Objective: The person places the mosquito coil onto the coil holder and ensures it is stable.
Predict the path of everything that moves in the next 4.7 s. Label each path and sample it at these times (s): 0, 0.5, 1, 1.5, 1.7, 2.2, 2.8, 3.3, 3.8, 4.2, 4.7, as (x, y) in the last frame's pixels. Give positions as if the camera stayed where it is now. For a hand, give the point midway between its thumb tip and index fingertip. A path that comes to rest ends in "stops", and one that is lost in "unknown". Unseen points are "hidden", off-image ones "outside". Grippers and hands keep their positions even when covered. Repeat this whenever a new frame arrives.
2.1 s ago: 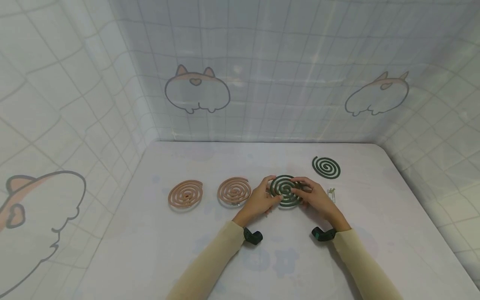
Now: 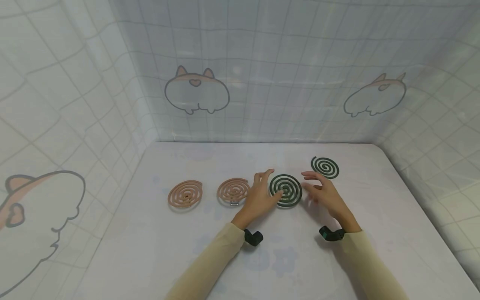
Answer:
left hand: (273, 180) (290, 185) (315, 200) (323, 201) stops
right hand: (297, 181) (310, 175) (326, 170) (330, 168) (333, 167) (337, 167) (332, 167) stops

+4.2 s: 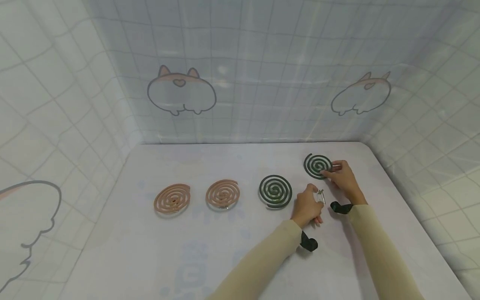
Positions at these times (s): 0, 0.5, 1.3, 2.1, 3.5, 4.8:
green mosquito coil: (318, 166) (317, 170) (320, 173) (319, 173) (324, 168) (323, 183)
right hand: (324, 167) (320, 169) (323, 169) (322, 172) (326, 171) (326, 187)

